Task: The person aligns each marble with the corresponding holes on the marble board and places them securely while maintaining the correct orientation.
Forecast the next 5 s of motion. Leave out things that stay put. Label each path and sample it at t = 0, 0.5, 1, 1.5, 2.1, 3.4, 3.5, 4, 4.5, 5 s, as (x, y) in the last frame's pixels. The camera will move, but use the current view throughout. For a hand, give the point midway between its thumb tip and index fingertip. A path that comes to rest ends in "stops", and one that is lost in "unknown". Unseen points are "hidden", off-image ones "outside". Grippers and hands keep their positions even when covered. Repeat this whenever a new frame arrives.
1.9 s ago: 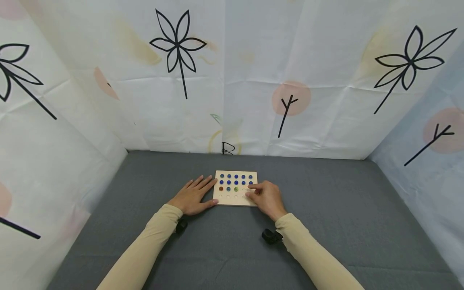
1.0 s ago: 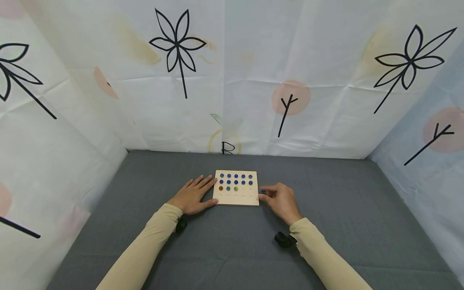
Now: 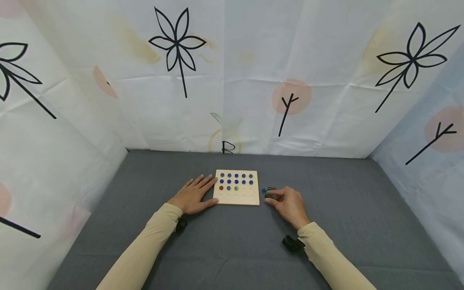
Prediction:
red glass marble: hidden (267, 197) (267, 198) (266, 198) (263, 194) (246, 187) stops
right hand: (266, 198) (265, 199) (265, 200) (265, 201) (262, 196) (244, 188) stops

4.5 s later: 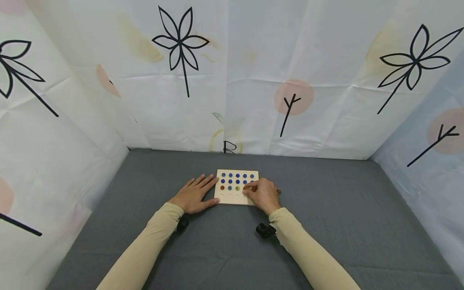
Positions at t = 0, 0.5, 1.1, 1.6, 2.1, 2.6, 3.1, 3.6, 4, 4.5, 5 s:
right hand: (243, 190) (243, 190) (246, 189) (252, 189) (261, 191) (270, 191) (278, 190) stops

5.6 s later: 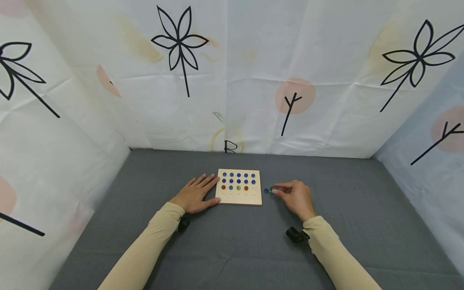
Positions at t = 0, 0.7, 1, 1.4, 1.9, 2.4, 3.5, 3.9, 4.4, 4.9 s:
red glass marble: (275, 188) (260, 187) (255, 187) stops
right hand: (273, 190) (258, 189) (253, 189) (252, 190) (251, 191) (252, 190) (264, 188) (270, 189) (275, 192) (274, 194)

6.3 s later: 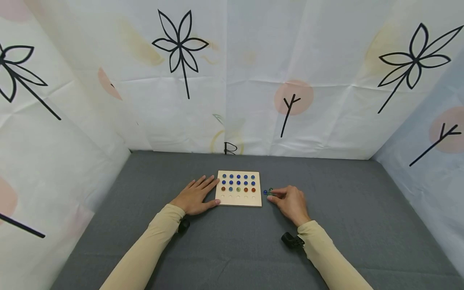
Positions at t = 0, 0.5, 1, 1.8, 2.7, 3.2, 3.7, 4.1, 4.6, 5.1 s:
green glass marble: (270, 194) (258, 195) (242, 194) (231, 195) (224, 195) stops
right hand: (269, 196) (255, 196) (239, 196) (228, 195) (222, 195) (221, 196) (221, 196) (224, 196) (234, 197) (247, 197)

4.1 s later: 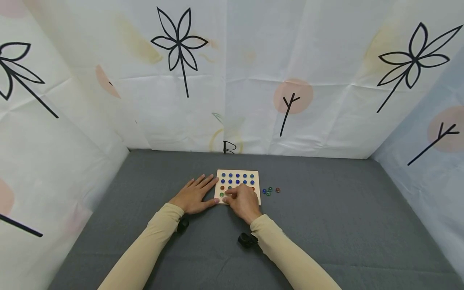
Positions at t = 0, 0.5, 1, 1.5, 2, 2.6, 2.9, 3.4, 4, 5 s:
red-orange glass marble: (278, 190) (278, 190) (278, 190) (278, 190) (278, 190) (278, 190) (277, 190) (278, 190) (273, 189) (251, 192)
right hand: (223, 195) (233, 196) (246, 196) (259, 196) (273, 192) (277, 190) (276, 190) (276, 191) (272, 191) (249, 194)

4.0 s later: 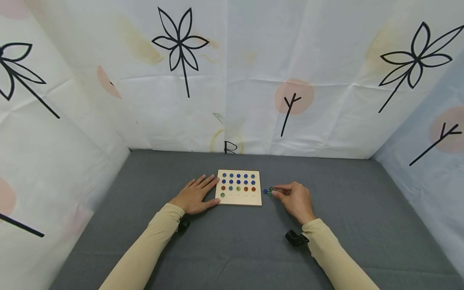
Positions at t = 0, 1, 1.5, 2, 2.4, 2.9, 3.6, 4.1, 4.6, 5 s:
red-orange glass marble: (274, 189) (252, 192) (244, 193) (237, 195) (231, 195) stops
right hand: (273, 191) (250, 194) (241, 195) (234, 197) (229, 196) (228, 196) (227, 196) (229, 196) (237, 197) (247, 196)

